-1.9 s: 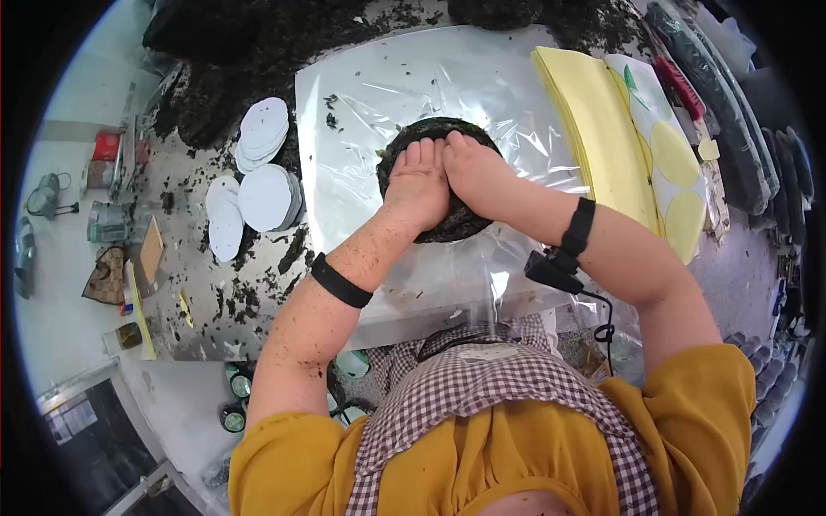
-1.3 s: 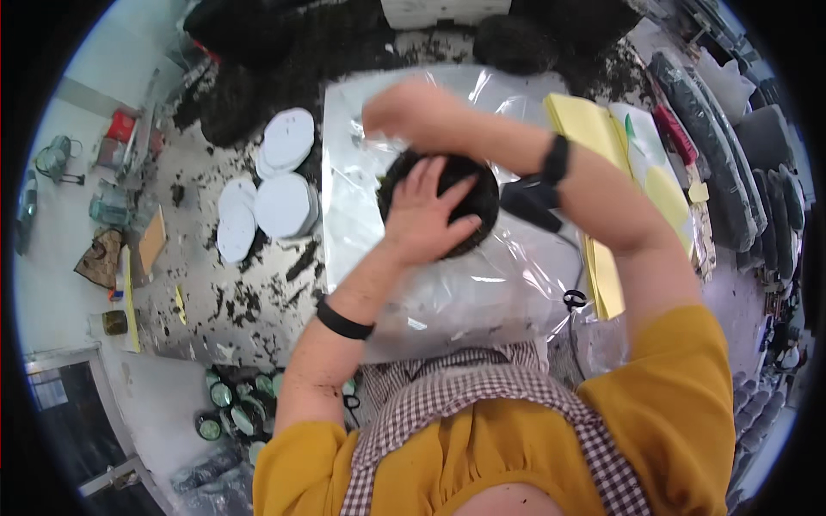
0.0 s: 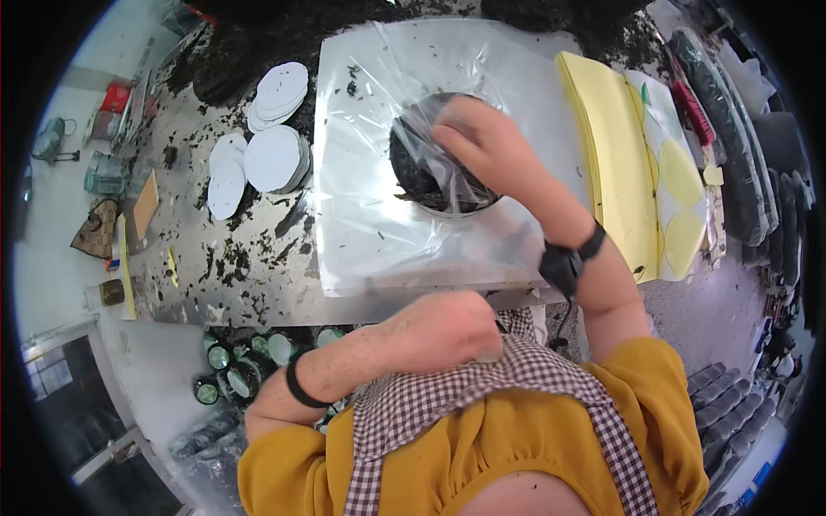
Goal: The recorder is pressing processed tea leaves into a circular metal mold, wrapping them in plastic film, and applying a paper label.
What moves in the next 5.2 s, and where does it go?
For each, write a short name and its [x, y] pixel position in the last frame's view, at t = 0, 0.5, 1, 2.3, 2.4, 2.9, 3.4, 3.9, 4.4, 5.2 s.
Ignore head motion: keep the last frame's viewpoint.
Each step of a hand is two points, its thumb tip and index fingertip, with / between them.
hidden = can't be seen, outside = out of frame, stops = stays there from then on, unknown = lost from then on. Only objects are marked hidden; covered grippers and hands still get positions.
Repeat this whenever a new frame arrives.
round metal ring mold: [448, 155] [448, 155] [448, 155] [448, 155] [448, 155] [448, 155] [456, 189] [617, 217] [537, 178] [460, 143]
dark round cake of leaves: [447, 154] [447, 154] [479, 154] [477, 170] [481, 187] [481, 172] [457, 191] [476, 208] hidden hidden
clear plastic film sheet: [432, 168] [465, 162] [471, 195] [467, 176] [473, 220] [472, 202] [472, 202] [472, 202] hidden hidden
round green and white label: hidden hidden hidden [595, 171] [501, 147] [477, 163] [463, 189] [482, 207] hidden hidden
clear plastic film sheet: hidden hidden hidden hidden hidden hidden hidden [440, 186] [433, 183] [446, 170]
left hand: [475, 313]/[482, 293] [429, 151]/[428, 124] [453, 172]/[479, 125] [487, 185]/[496, 145] [506, 181]/[505, 146] [482, 163]/[476, 112] [493, 208]/[497, 153] [532, 172]/[542, 126] [351, 283]/[347, 272] [357, 263]/[366, 254]
right hand: [439, 146]/[456, 140] [536, 160]/[540, 127] [493, 177]/[480, 144] [621, 161]/[619, 115] [543, 193]/[542, 129] [468, 170]/[469, 114] [512, 179]/[498, 135] [661, 224]/[661, 173] [578, 164]/[568, 123] [463, 248]/[445, 224]

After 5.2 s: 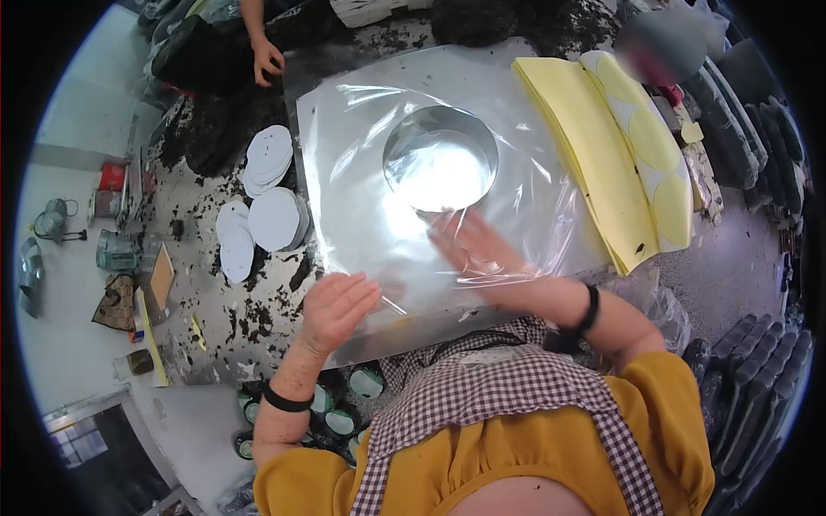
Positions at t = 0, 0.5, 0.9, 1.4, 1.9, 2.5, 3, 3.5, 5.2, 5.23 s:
clear plastic film sheet: [432, 200] [437, 184] [437, 184] [437, 184] [437, 184] [437, 184] [450, 177] [461, 177] [447, 215] [447, 215]
white paper disc: [275, 217] [263, 213] [265, 199] [438, 140] hidden hidden hidden hidden hidden hidden
dark round cake of leaves: [474, 21] [474, 21] [462, 21] [481, 27] [439, 160] [426, 165] [422, 172] [441, 181] [435, 186] [435, 186]
dark round cake of leaves: hidden hidden hidden hidden [501, 18] [501, 18] [501, 18] [501, 18] [467, 40] [456, 67]
left hand: [367, 303]/[374, 294] [279, 244]/[269, 228] [274, 254]/[273, 247] [431, 207]/[436, 189] [431, 208]/[419, 135] [416, 206]/[425, 147] [398, 206]/[416, 151] [399, 124]/[420, 127] [360, 172]/[369, 153] [334, 168]/[357, 157]
right hand: [462, 270]/[440, 252] [544, 82]/[532, 65] [492, 36]/[478, 10] [535, 57]/[514, 18] [464, 178]/[444, 150] [426, 194]/[412, 170] [445, 176]/[449, 118] [466, 182]/[461, 132] [549, 71]/[515, 28] [535, 100]/[501, 63]

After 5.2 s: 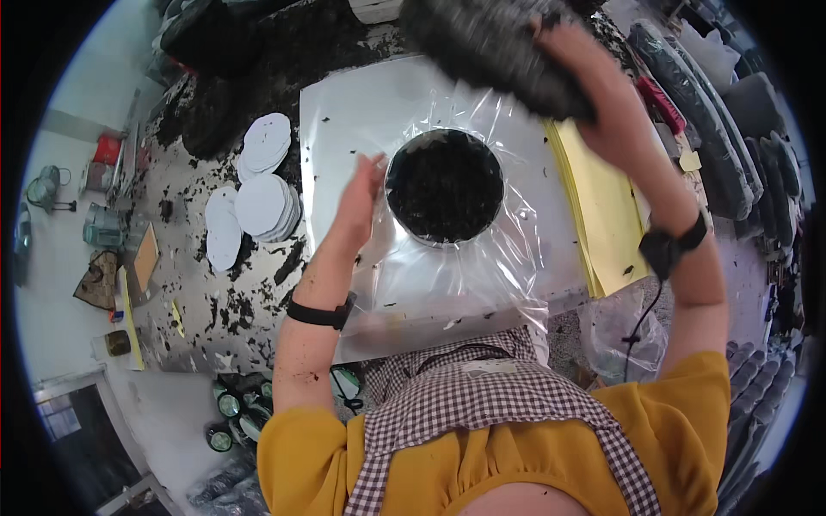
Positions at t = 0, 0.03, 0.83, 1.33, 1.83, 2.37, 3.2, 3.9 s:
clear plastic film sheet: [445, 219] [445, 219] [445, 219] [445, 219] [445, 219] [458, 201] [456, 200] [440, 179]
dark round cake of leaves: [497, 45] [483, 71] [448, 180] [454, 183] [462, 187] [460, 166] [456, 185] [468, 179]
left hand: [370, 163]/[381, 146] [344, 156]/[368, 148] [444, 199]/[447, 160] [444, 146]/[428, 109] [462, 162]/[452, 107] [485, 194]/[483, 153] [475, 207]/[490, 155] [420, 206]/[394, 171]
right hand: [574, 87]/[547, 40] [557, 114]/[530, 72] [471, 203]/[472, 186] [448, 143]/[447, 100] [569, 132]/[576, 117] [481, 295]/[463, 275] [565, 212]/[570, 144] [441, 213]/[445, 187]

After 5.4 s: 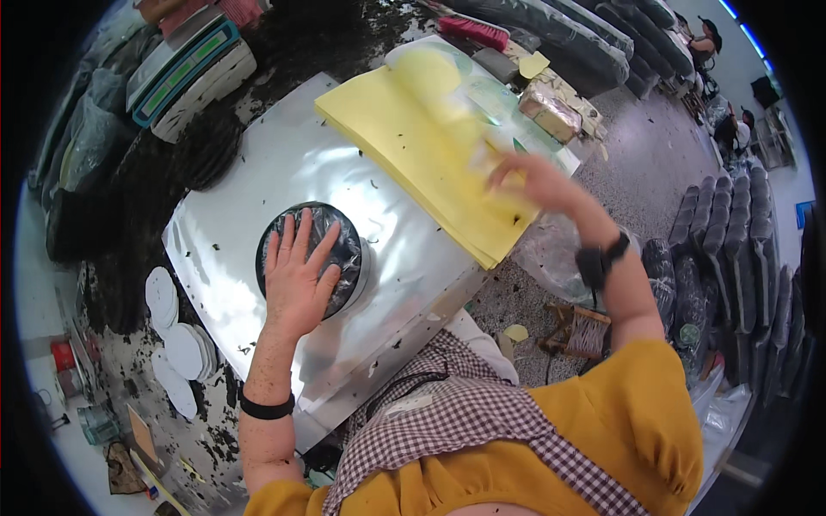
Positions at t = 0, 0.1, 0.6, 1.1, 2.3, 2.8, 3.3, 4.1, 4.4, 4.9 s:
round metal ring mold: [312, 261] [312, 261] [312, 261] [312, 261] [312, 261] [312, 261] [304, 319] [431, 196] [433, 189] [282, 264]
clear plastic film sheet: [310, 259] [303, 262] [305, 257] [312, 256] [311, 266] [312, 263] [302, 282] hidden hidden hidden
dark round cake of leaves: [308, 259] [302, 262] [305, 259] [310, 258] [308, 267] [308, 265] [299, 288] hidden hidden hidden
yellow and white label backing sheet: [471, 123] [434, 152] stops
round green and white label: hidden [523, 142] [534, 149] [536, 145] [294, 270] [308, 266] [284, 281] hidden hidden hidden
clear plastic film sheet: hidden hidden hidden hidden hidden hidden [267, 303] [294, 301] [295, 306] [239, 344]
left hand: [334, 268]/[331, 225] [329, 265]/[330, 227] [328, 258]/[328, 222] [335, 259]/[328, 218] [332, 274]/[304, 231] [337, 264]/[302, 221] [345, 296]/[332, 264] [301, 395]/[292, 393] [293, 366]/[293, 366] [251, 372]/[251, 365]
right hand: [521, 170]/[522, 161] [509, 184]/[501, 177] [526, 174]/[527, 165] [530, 174]/[536, 166] [299, 273]/[268, 224] [328, 234]/[301, 209] [353, 265]/[294, 247] [363, 294]/[343, 285] [451, 227]/[445, 203] [339, 313]/[318, 301]

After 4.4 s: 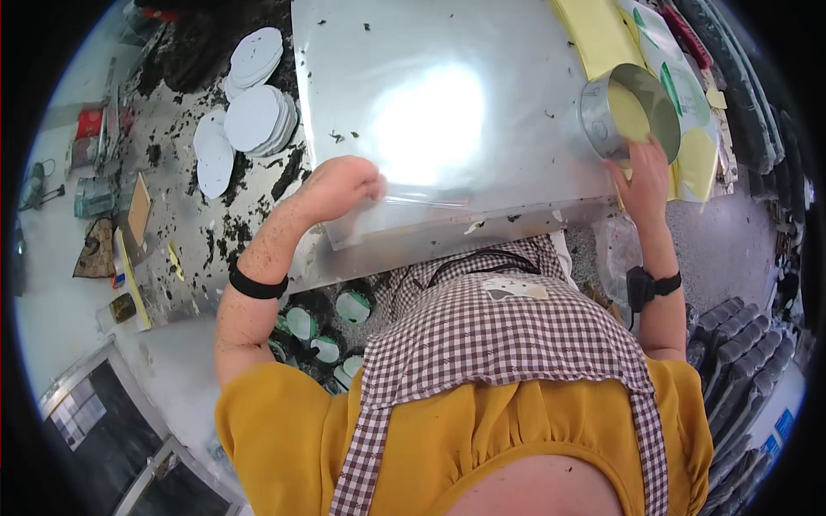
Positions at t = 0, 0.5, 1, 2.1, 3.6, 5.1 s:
round metal ring mold: [629, 116] [476, 70] [455, 69] stops
clear plastic film sheet: [439, 123] [464, 84] [434, 74] [389, 6] [389, 6] [463, 119]
white paper disc: hidden [254, 120] [254, 120] [456, 56] hidden hidden
dark round cake of leaves: outside outside outside outside [468, 86] hidden
dark round cake of leaves: hidden hidden hidden hidden outside [458, 71]
left hand: [379, 188]/[375, 189] [369, 153]/[382, 142] [315, 176]/[305, 155] [447, 107]/[447, 68] [470, 115]/[460, 46] [494, 110]/[492, 60]
right hand: [615, 155]/[626, 133] [484, 155]/[475, 131] [596, 183]/[587, 159] outside outside [589, 99]/[581, 98]

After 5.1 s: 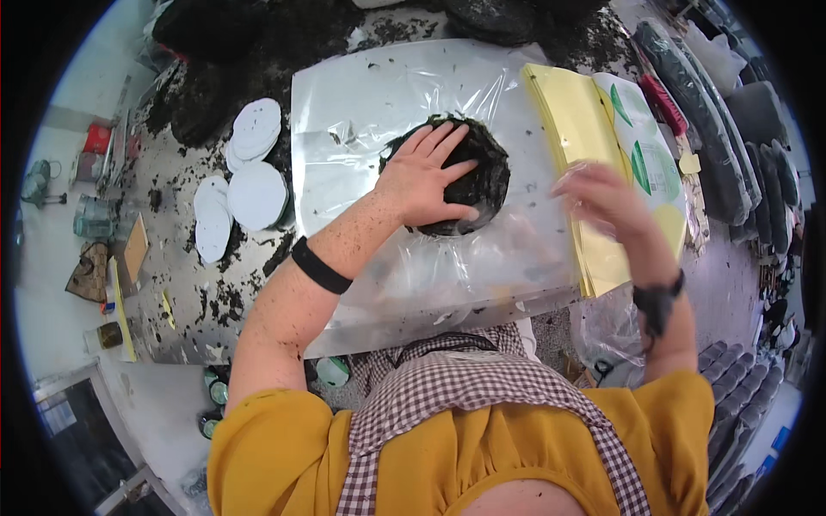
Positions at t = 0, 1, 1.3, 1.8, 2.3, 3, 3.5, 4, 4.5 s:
round metal ring mold: [448, 181] [448, 181] [448, 181] [448, 181] [448, 181] [448, 181] [448, 181] [448, 181] [426, 212]
clear plastic film sheet: [445, 226] [432, 212] [430, 191] [439, 180] [442, 188] [445, 194] [445, 206] [434, 187] [429, 215]
dark round cake of leaves: [447, 174] [444, 175] [444, 175] [432, 186] [444, 187] [448, 195] [441, 198] [429, 183] [431, 216]
round green and white label: [654, 168] [654, 168] [654, 168] [654, 168] [654, 168] [744, 179] [438, 185] [425, 180] [436, 216]
left hand: [478, 208]/[481, 156] [419, 258]/[366, 158] [431, 208]/[380, 138] [424, 199]/[431, 154] [459, 214]/[471, 158] [447, 197]/[447, 146] [459, 205]/[464, 171] [399, 188]/[394, 165] [463, 225]/[471, 177]
right hand: [567, 199]/[561, 194] [490, 197]/[476, 87] [455, 199]/[429, 155] [452, 174]/[450, 154] [481, 223]/[469, 201] [756, 191]/[749, 181] [490, 213]/[466, 166] [417, 212]/[402, 160] [481, 191]/[460, 149]

